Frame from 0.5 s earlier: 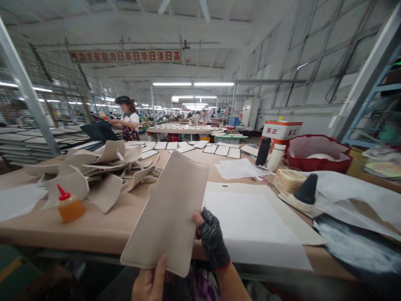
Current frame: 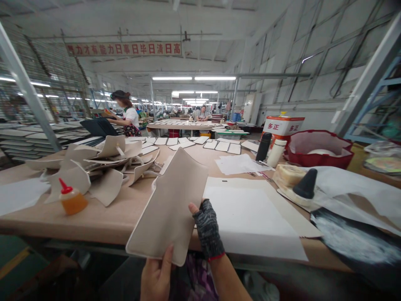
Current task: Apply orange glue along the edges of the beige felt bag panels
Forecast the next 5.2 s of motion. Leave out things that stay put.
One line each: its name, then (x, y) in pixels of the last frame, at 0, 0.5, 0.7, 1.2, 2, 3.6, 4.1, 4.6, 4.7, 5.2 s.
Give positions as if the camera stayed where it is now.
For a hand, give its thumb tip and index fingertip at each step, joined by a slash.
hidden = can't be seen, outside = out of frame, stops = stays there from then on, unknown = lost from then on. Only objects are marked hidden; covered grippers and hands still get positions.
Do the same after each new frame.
beige felt bag panel: (169, 207) (180, 220) (170, 231) (174, 244) (171, 245) hidden hidden hidden hidden hidden
beige felt bag panel: hidden (174, 166) (174, 166) (174, 166) (174, 166) (173, 161) (177, 172) (167, 211) (169, 214) (169, 223)
left hand: (172, 249)/(169, 246) (144, 249)/(148, 238) (154, 231)/(157, 231) (159, 232)/(159, 233) (154, 226)/(155, 229) (174, 170)/(175, 171) (173, 193)/(171, 200) (150, 250)/(139, 271) (146, 239)/(145, 247) (153, 246)/(155, 241)
right hand: (190, 203)/(193, 201) (198, 201)/(198, 208) (192, 206)/(190, 214) (191, 202)/(192, 212) (195, 219)/(195, 229) unknown

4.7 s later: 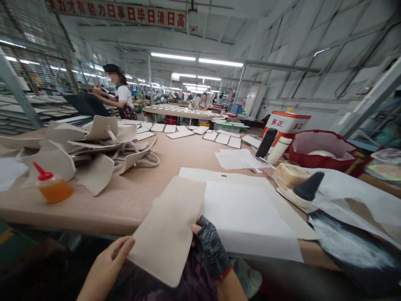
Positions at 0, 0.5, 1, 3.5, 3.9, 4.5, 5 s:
beige felt bag panel: (170, 227) (170, 235) (168, 247) hidden (154, 226) (142, 247) (147, 282)
left hand: (138, 241)/(137, 247) (147, 248)/(149, 240) (141, 244)/(142, 238) unknown
right hand: (191, 224)/(187, 224) (196, 227)/(188, 229) (195, 242)/(188, 246) unknown

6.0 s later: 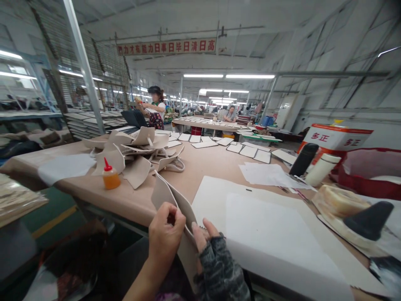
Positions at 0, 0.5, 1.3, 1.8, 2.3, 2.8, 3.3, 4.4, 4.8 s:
beige felt bag panel: (179, 217) (188, 263) (194, 268) (203, 263) (199, 264) (202, 273) (193, 273) (182, 269) (179, 267)
left hand: (179, 211)/(178, 220) (195, 236)/(199, 235) (195, 234)/(193, 244) (201, 231)/(202, 242) (203, 229)/(207, 242) (202, 243)/(210, 248) (200, 239)/(205, 248) (182, 239)/(180, 248) (180, 235)/(179, 242)
right hand: (194, 243)/(190, 229) (218, 233)/(213, 237) (218, 239)/(215, 230) (223, 226)/(217, 216) (214, 234)/(204, 225) (216, 238)/(210, 240) (218, 242)/(211, 227) (220, 243)/(220, 246) (208, 244)/(209, 250)

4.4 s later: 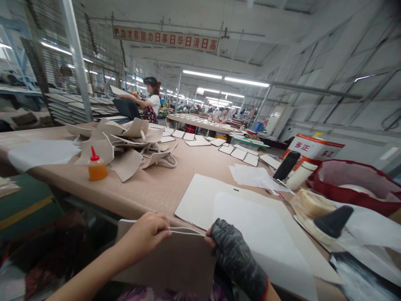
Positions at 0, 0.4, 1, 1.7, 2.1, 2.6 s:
beige felt bag panel: (169, 261) (166, 259) (158, 261) (158, 264) (153, 271) (155, 262)
left hand: (171, 233)/(168, 242) (169, 228)/(167, 235) (171, 233)/(169, 237) (159, 230)/(157, 235) (161, 232)/(159, 234) (155, 227)/(165, 216)
right hand: (208, 237)/(207, 239) (197, 237)/(197, 243) (186, 239)/(189, 239) (185, 238)/(184, 241) (182, 242)/(181, 248) (181, 234)/(180, 242)

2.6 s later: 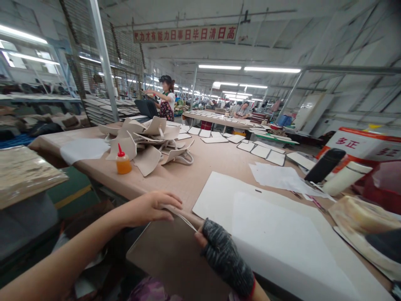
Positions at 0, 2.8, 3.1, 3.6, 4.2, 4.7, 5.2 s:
beige bag panel with handles: (177, 154) (177, 154) (177, 154) (187, 157) (188, 202) (182, 203) (172, 207)
left hand: (175, 223)/(184, 213) (197, 190)/(196, 190) unknown

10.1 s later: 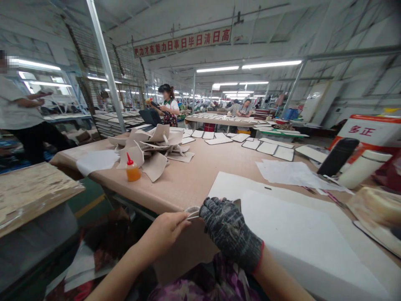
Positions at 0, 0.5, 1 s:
beige bag panel with handles: (188, 247) (191, 240) (198, 248)
left hand: (189, 222)/(198, 223) (183, 220)/(187, 229) (190, 223)/(194, 230)
right hand: (206, 219)/(205, 218) (230, 200)/(227, 189) (223, 201)/(224, 204)

